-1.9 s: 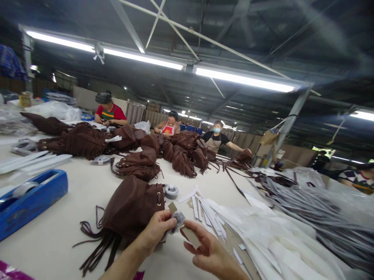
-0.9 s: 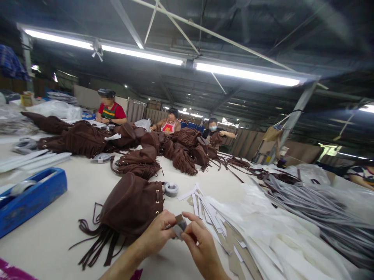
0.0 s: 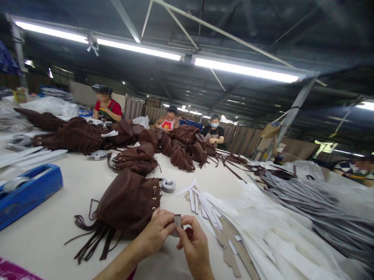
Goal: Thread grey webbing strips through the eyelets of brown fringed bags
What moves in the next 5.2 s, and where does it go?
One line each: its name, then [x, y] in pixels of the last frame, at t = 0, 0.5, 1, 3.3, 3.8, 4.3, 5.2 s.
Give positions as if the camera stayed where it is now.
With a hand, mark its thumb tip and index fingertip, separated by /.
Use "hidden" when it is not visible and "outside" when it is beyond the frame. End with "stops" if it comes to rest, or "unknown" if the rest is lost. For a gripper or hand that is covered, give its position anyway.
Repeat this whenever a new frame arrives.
small cardboard strip: [178, 223] [181, 231] [178, 230] hidden hidden [186, 228] [184, 229]
left hand: [177, 225]/[174, 235] [180, 233]/[179, 242] [176, 233]/[179, 239] unknown
right hand: [179, 226]/[181, 227] [182, 223]/[179, 233] [184, 225]/[178, 235] outside unknown

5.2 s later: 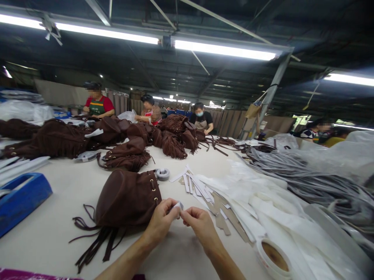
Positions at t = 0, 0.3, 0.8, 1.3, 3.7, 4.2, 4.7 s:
brown fringed bag: [126, 201] [126, 201] [126, 201] [126, 201] [133, 180] [153, 195] [158, 201]
left hand: [180, 208]/[179, 213] [182, 208]/[183, 215] [182, 208]/[185, 212] [183, 215]/[185, 213] [132, 145]/[130, 151] [156, 212]/[154, 203] [173, 243]/[174, 243]
right hand: [182, 213]/[184, 222] [183, 219]/[186, 214] [182, 215]/[186, 203] [186, 218]/[188, 203] unknown

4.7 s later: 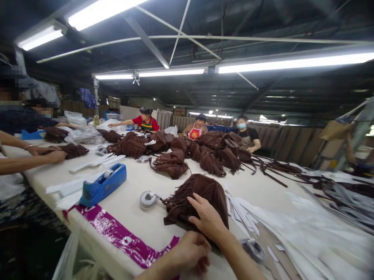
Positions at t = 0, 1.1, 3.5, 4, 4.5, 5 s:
brown fringed bag: [198, 204] [197, 205] [195, 211] stops
white wrapping sheet: hidden hidden hidden outside [193, 263] [184, 257]
left hand: [209, 247]/[209, 249] [192, 228]/[190, 233] [192, 253]/[191, 255] [192, 236]/[189, 238] [188, 239]/[188, 252] [182, 234]/[175, 240]
right hand: [196, 216]/[190, 196] [194, 238]/[194, 242] outside outside [188, 239]/[187, 242] [187, 238]/[184, 235]

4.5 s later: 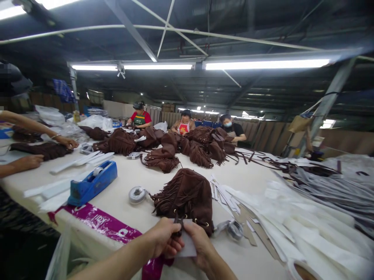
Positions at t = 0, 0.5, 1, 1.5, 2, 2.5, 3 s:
white wrapping sheet: [187, 241] [179, 237] [180, 240] [178, 237] [175, 240] [179, 241] [179, 237]
left hand: [182, 222]/[182, 233] [176, 219]/[170, 225] [181, 227]/[179, 230] [178, 228]/[178, 229] [175, 234]/[179, 234] [183, 225]/[177, 232] [186, 227]/[181, 230]
right hand: [182, 222]/[181, 225] [181, 221]/[178, 220] [183, 221]/[177, 225] [182, 230]/[184, 232] [178, 228]/[186, 234] [177, 228]/[185, 234] [176, 238]/[181, 237]

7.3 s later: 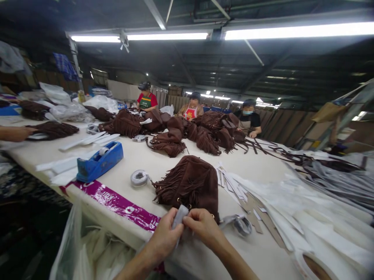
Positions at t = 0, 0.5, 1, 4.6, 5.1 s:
brown fringed bag: hidden hidden hidden [183, 162] [196, 175]
white wrapping sheet: [179, 219] [178, 227] [182, 232] hidden hidden
left hand: [184, 224]/[183, 223] [187, 211]/[187, 219] [190, 223]/[184, 214] [182, 178]/[185, 171] [201, 202]/[202, 194]
right hand: [186, 220]/[189, 229] [184, 229]/[186, 224] [186, 233]/[181, 226] unknown

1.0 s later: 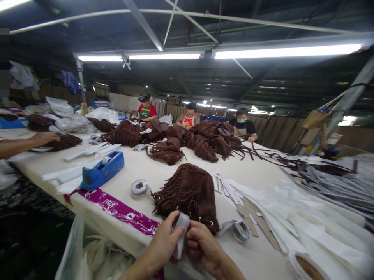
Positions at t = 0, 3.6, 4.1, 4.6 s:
brown fringed bag: hidden [181, 168] [194, 181] [197, 206]
left hand: [188, 225]/[183, 218] [180, 184]/[183, 177] [199, 207]/[201, 199] [201, 245]/[213, 230]

